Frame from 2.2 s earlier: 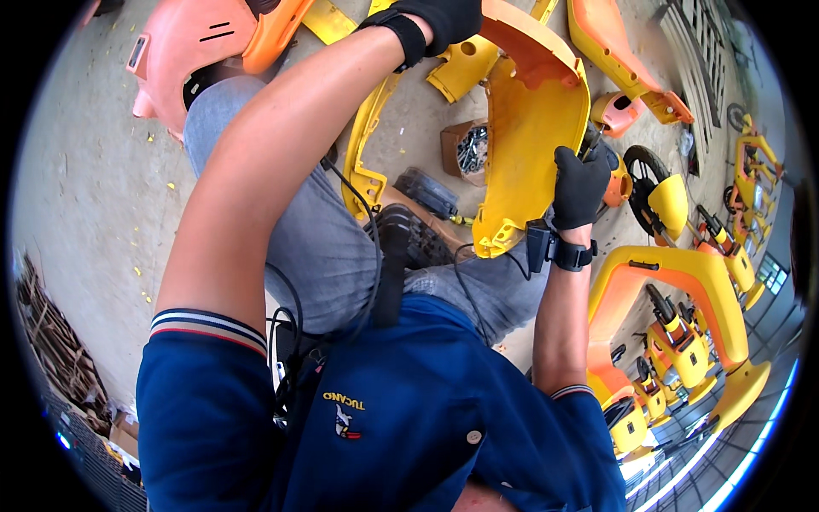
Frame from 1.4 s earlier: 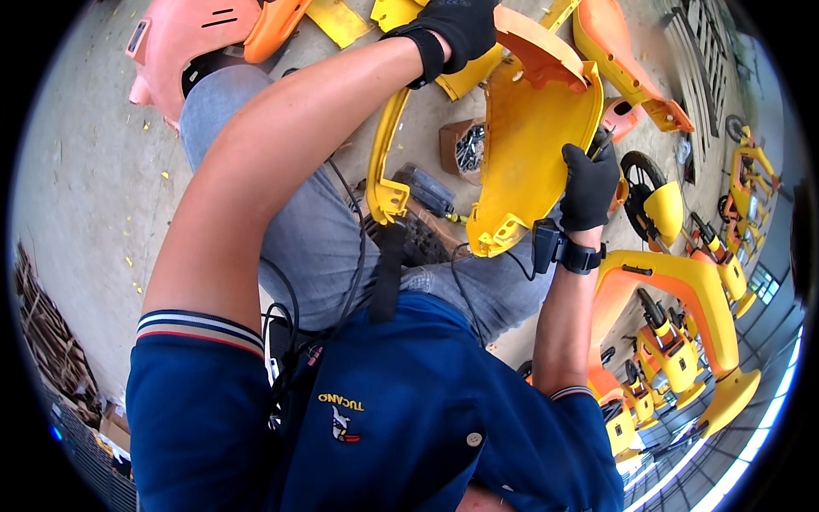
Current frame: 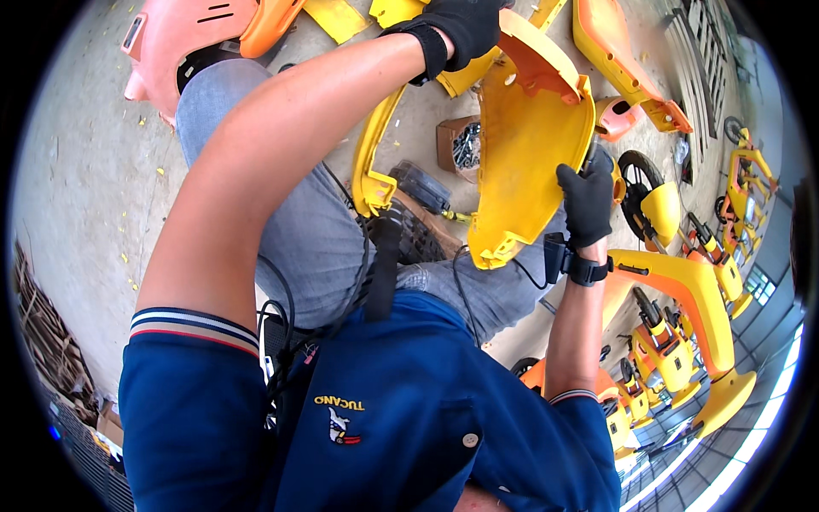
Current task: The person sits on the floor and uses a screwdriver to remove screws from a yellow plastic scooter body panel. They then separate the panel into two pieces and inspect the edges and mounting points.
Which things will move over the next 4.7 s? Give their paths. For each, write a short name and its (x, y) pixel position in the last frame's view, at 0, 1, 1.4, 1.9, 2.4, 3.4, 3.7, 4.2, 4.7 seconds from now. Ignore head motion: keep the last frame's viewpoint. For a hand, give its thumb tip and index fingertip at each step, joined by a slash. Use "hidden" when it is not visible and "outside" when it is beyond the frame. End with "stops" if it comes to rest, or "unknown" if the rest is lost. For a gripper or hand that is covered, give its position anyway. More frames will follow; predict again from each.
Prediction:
yellow and orange scooter body panel: (532, 90) (531, 87) (522, 77) (491, 49) (480, 45) (490, 27) (479, 30) (472, 29) (467, 22)
left hand: (495, 19)/(506, 3) (497, 36)/(498, 16) (513, 69)/(514, 27) (540, 70)/(542, 80) (544, 74)/(549, 80) (493, 108)/(511, 82) (488, 107)/(508, 84) (521, 82)/(521, 71) (525, 88)/(526, 81)
right hand: (569, 169)/(571, 144) (562, 143)/(562, 121) (548, 148)/(555, 118) (538, 154)/(551, 122) (535, 159)/(551, 126) (494, 148)/(542, 126) (472, 160)/(523, 129) (477, 161)/(523, 128) (483, 147)/(521, 125)

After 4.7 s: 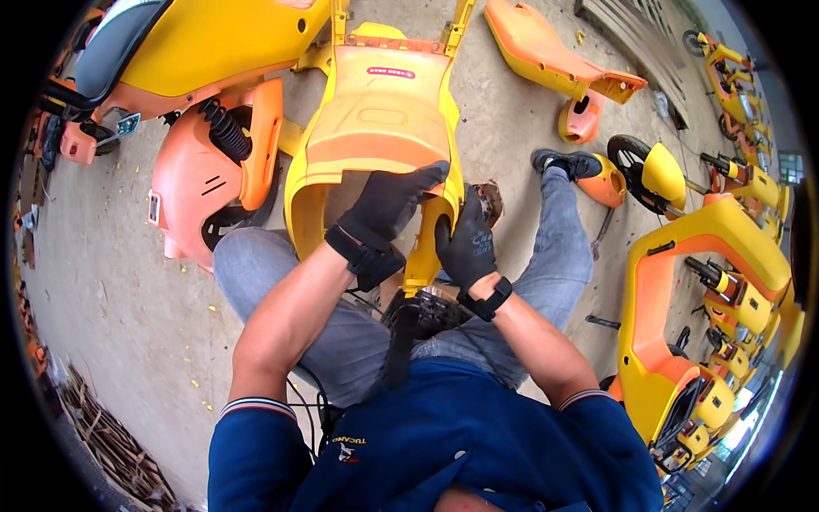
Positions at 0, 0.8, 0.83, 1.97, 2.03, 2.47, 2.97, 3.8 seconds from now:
yellow and orange scooter body panel: (379, 133) (418, 189) (419, 187) (429, 172) (429, 172) (440, 166) (453, 166) (400, 149)
left hand: (436, 166)/(440, 157) (440, 144)/(434, 146) (438, 136)/(430, 141) (421, 127)/(413, 109) (420, 127)/(412, 110) (431, 127)/(422, 106) (451, 127)/(442, 113) (429, 178)/(443, 179)
right hand: (445, 221)/(467, 188) (465, 197)/(471, 187) (464, 195)/(471, 186) (475, 185)/(486, 177) (475, 182)/(487, 178) (482, 159)/(493, 154) (502, 158)/(501, 141) (461, 193)/(470, 167)

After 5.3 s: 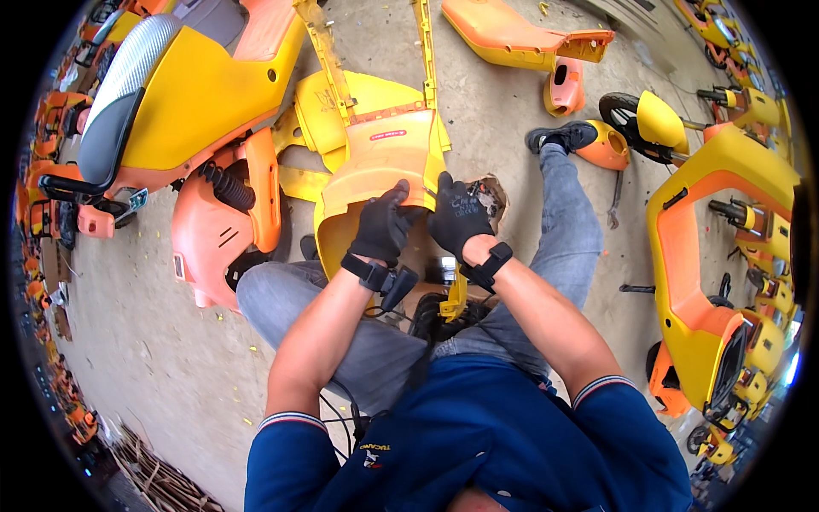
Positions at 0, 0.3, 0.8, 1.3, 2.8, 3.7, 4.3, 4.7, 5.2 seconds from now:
yellow and orange scooter body panel: (384, 169) (384, 169) (383, 167) (378, 169) (390, 139) (339, 128) (352, 148) (354, 140) (344, 145)
left hand: (399, 186)/(404, 179) (403, 184)/(409, 177) (405, 184)/(411, 177) (408, 184)/(416, 178) (431, 151)/(435, 149) (372, 151)/(361, 158) (384, 161)/(376, 173) (383, 153)/(383, 160) (371, 157)/(374, 165)
right hand: (436, 209)/(445, 190) (436, 210)/(446, 189) (436, 210)/(447, 187) (434, 207)/(448, 188) (458, 211)/(466, 182) (342, 240)/(382, 207) (362, 235)/(397, 217) (378, 224)/(405, 210) (380, 234)/(404, 215)

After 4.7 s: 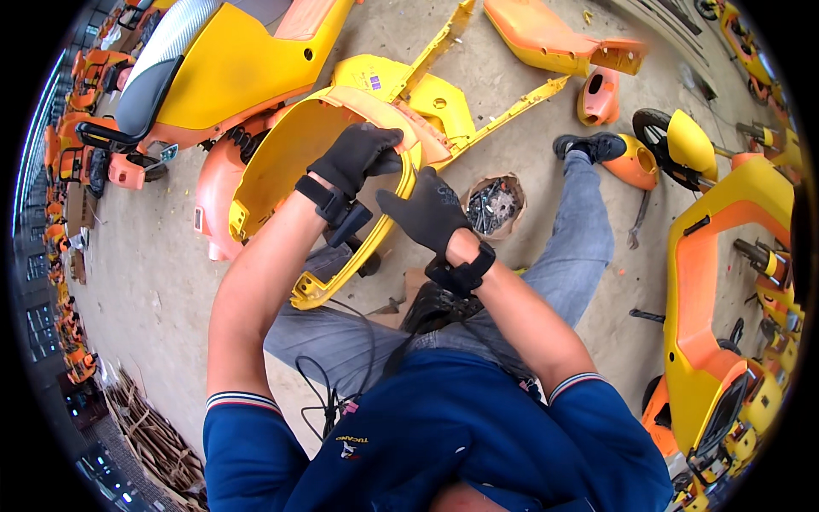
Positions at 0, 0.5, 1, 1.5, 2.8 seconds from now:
yellow and orange scooter body panel: (371, 118) (359, 121) (367, 107) (368, 104) (397, 118)
left hand: (397, 133)/(397, 140) (384, 135)/(386, 143) (398, 123)/(394, 132) (396, 128)/(392, 138) (224, 168)/(228, 149)
right hand: (383, 199)/(413, 190) (380, 206)/(409, 194) (376, 193)/(407, 186) (367, 185)/(402, 181) (466, 130)/(480, 144)

